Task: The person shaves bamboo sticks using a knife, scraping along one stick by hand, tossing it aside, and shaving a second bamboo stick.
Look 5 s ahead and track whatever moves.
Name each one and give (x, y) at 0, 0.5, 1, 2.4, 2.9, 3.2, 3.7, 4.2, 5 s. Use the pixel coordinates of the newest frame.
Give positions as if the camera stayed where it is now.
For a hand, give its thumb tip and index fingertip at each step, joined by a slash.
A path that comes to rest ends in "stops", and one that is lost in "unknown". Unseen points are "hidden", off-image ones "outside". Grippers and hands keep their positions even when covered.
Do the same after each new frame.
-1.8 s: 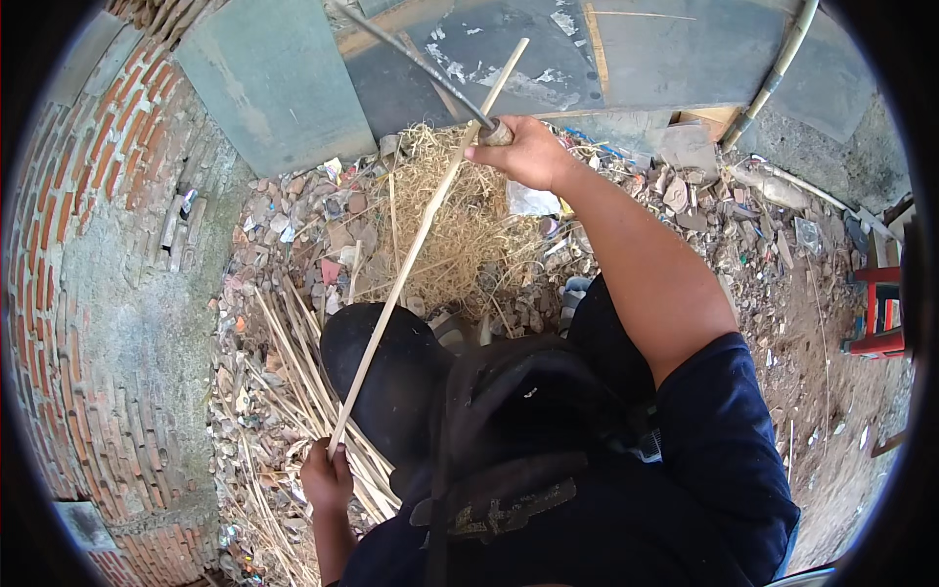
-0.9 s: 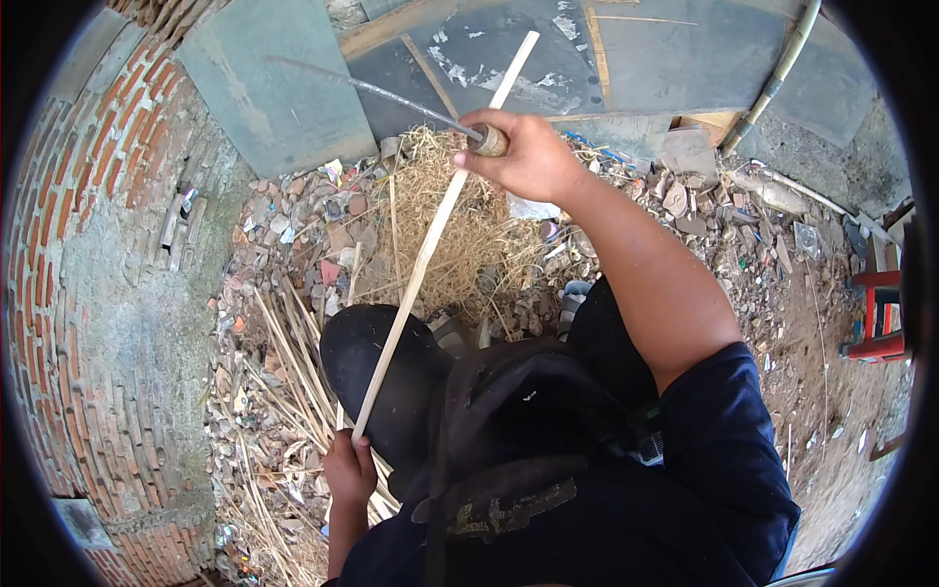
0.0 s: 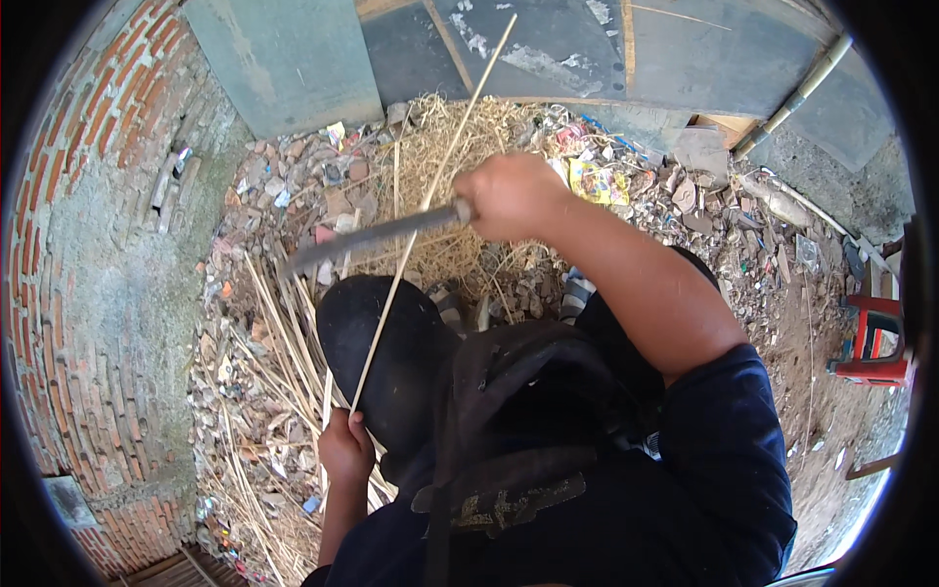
long knife with wooden handle: (393, 229) (401, 187) (409, 158) (387, 196) (390, 216) (397, 176) (388, 208) (396, 215) (388, 210)
thin bamboo stick: (423, 210) (418, 211) (417, 212) (421, 205) (417, 216) (419, 213) (396, 206) (408, 214) (404, 222)
right hand: (485, 213)/(478, 205) (495, 194)/(492, 189) (495, 179)/(492, 176) (477, 206)/(474, 199) (480, 212)/(478, 204) (484, 198)/(481, 190) (487, 200)/(480, 195) (489, 210)/(484, 202) (475, 209)/(467, 207)

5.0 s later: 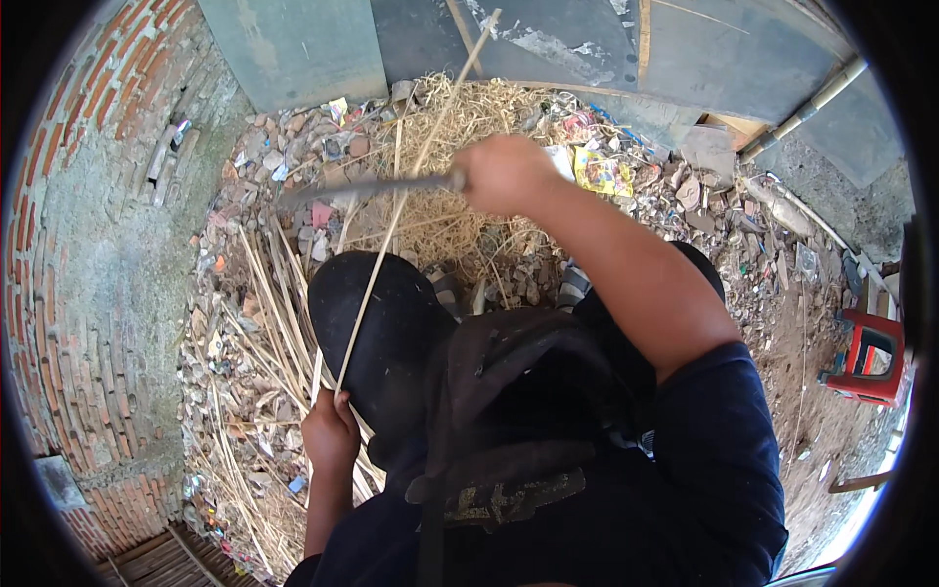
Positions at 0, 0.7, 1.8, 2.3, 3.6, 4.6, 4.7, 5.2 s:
long knife with wooden handle: (389, 186) (373, 214) (396, 174) (433, 112) (398, 173) (379, 249) (397, 158) (378, 215)
thin bamboo stick: (403, 200) (398, 194) (405, 190) (413, 187) (409, 185) (406, 190) (397, 180) (396, 188)
left hand: (343, 394)/(337, 405) (341, 391)/(338, 402) (344, 377)/(336, 390) (344, 379)/(338, 393) (343, 375)/(338, 391) (339, 380)/(338, 394) (343, 379)/(340, 393) (348, 376)/(342, 388)
right hand: (478, 189)/(470, 187) (465, 212)/(457, 203) (482, 186)/(476, 178) (507, 144)/(504, 139) (487, 177)/(482, 173) (467, 222)/(461, 215) (485, 179)/(471, 172) (472, 219)/(461, 213)

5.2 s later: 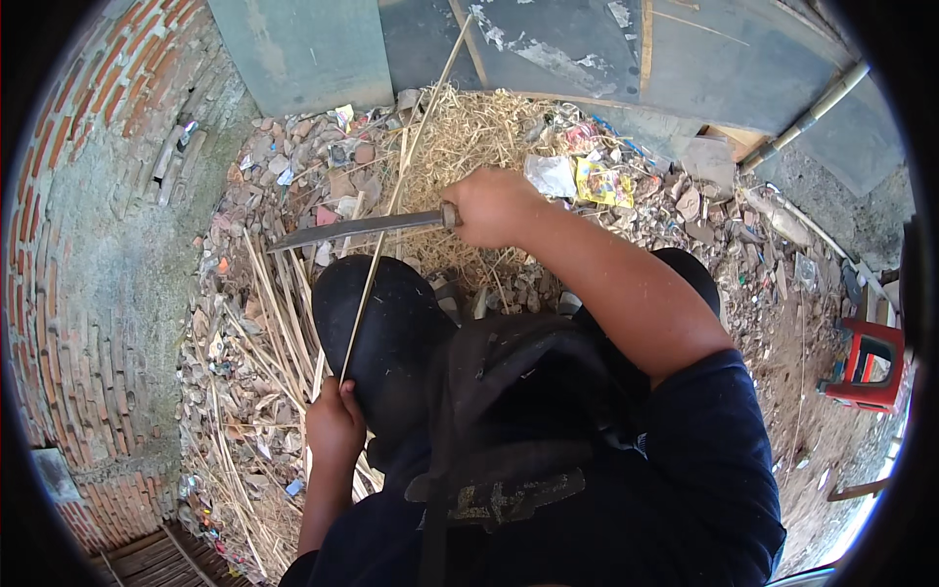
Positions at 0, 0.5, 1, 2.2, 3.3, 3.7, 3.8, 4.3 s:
long knife with wooden handle: (379, 223) (374, 236) (369, 261) (547, 115) outside outside outside (399, 218)
thin bamboo stick: (396, 195) (400, 197) (406, 205) (424, 204) (428, 152) (445, 133) (451, 144) (441, 163)
left hand: (348, 382)/(342, 394) (349, 386)/(343, 394) (349, 386)/(342, 394) (355, 383)/(345, 393) (335, 360)/(323, 369) (340, 378)/(338, 395) (341, 380)/(341, 398) (342, 386)/(337, 408)
right hand: (472, 227)/(460, 221) (465, 234)/(454, 227) (459, 240)/(449, 235) (533, 134)/(539, 126) (459, 108)/(471, 106) (482, 84)/(495, 86) (489, 95)/(500, 96) (501, 204)/(492, 189)

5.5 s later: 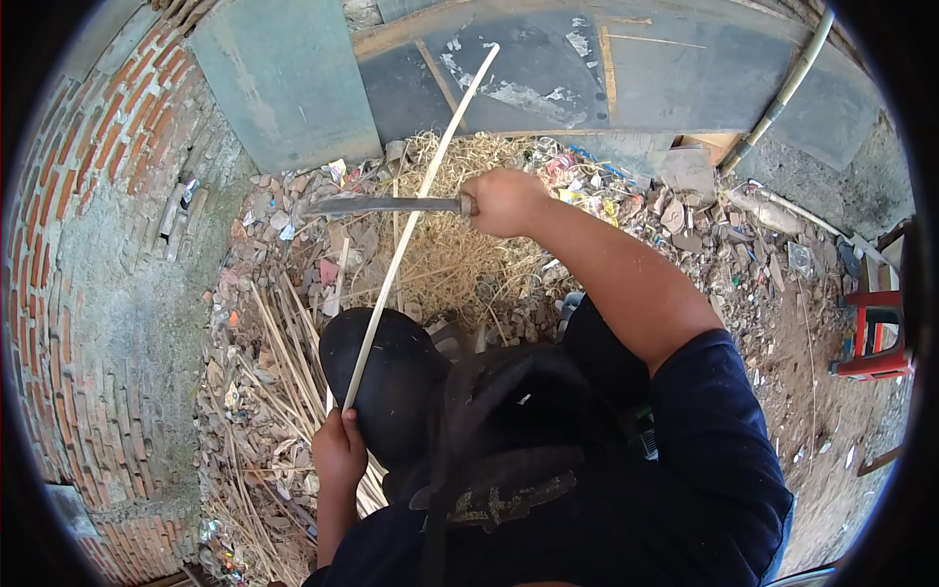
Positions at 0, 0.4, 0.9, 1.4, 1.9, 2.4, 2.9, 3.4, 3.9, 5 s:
long knife with wooden handle: (399, 204) (414, 194) (420, 190) (422, 181) (399, 236) (399, 249) (388, 235) (389, 213) (419, 160) (409, 187)
thin bamboo stick: (412, 223) (414, 226) (419, 225) (425, 219) (420, 212) (407, 210) (414, 204) (424, 205) (416, 205) (401, 224)
right hand: (479, 219)/(476, 213) (493, 200)/(490, 199) (493, 196)/(492, 195) (499, 202)/(494, 198) (491, 218)/(484, 215) (485, 224)/(477, 225) (471, 225)/(466, 223) (475, 213)/(473, 210) (502, 181)/(499, 175) (495, 208)/(488, 203)

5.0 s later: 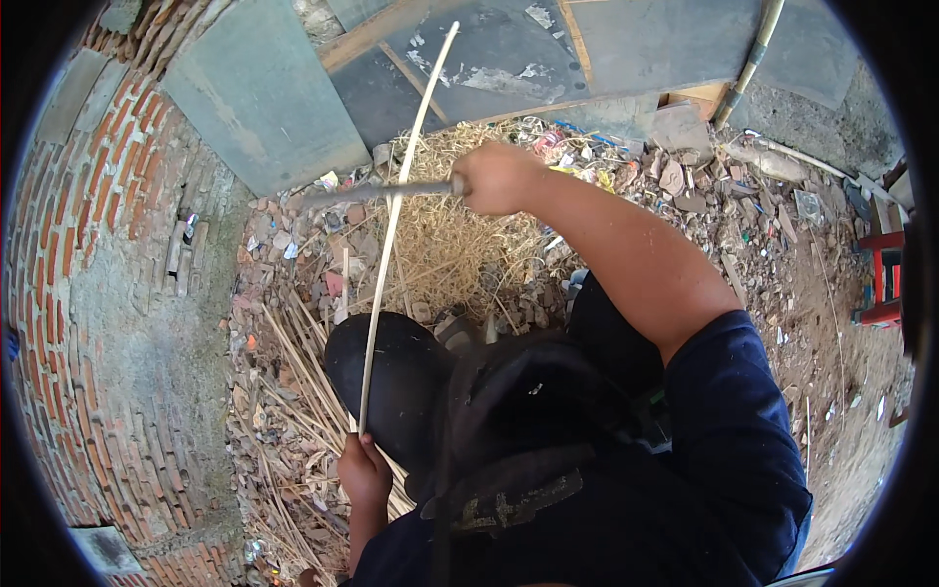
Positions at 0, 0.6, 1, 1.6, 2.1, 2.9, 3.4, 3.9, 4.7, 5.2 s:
long knife with wooden handle: (389, 189) (378, 230) (379, 206) (380, 236) (392, 219) (418, 140) (415, 74) (434, 62) (378, 230) (378, 219)
thin bamboo stick: (392, 226) (405, 231) (393, 232) (397, 226) (424, 243) (397, 222) (409, 217) (413, 211) (395, 233) (391, 239)
right hand: (478, 196)/(471, 193) (467, 214)/(466, 214) (461, 213)/(457, 211) (466, 212)/(462, 210) (470, 206)/(469, 207) (484, 171)/(477, 160) (436, 158)/(449, 155) (434, 153)/(446, 152) (470, 225)/(456, 224) (468, 220)/(457, 219)

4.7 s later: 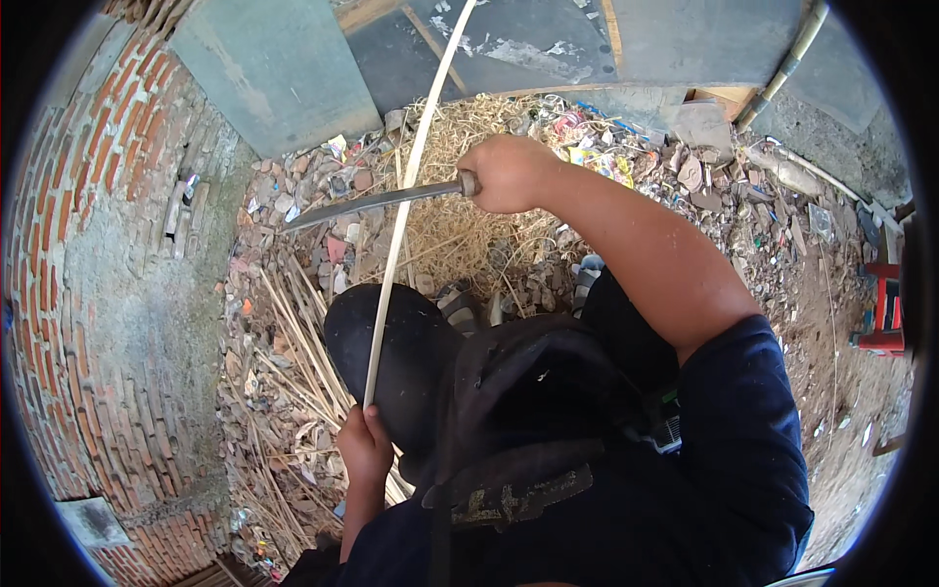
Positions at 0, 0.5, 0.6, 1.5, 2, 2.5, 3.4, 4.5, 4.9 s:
long knife with wooden handle: (389, 198) (390, 186) (382, 235) (401, 138) (394, 182) (421, 119) (404, 172) (443, 92) (419, 101)
thin bamboo stick: (405, 203) (400, 208) (405, 211) (411, 200) (399, 207) (406, 200) (398, 205) (395, 210) (377, 193)
right hand: (488, 199)/(472, 198) (486, 194)/(473, 192) (474, 210)/(464, 210) (498, 159)/(487, 156) (485, 186)/(473, 186) (502, 146)/(493, 143) (485, 181)/(476, 180) (507, 139)/(506, 133) (491, 147)/(501, 136)

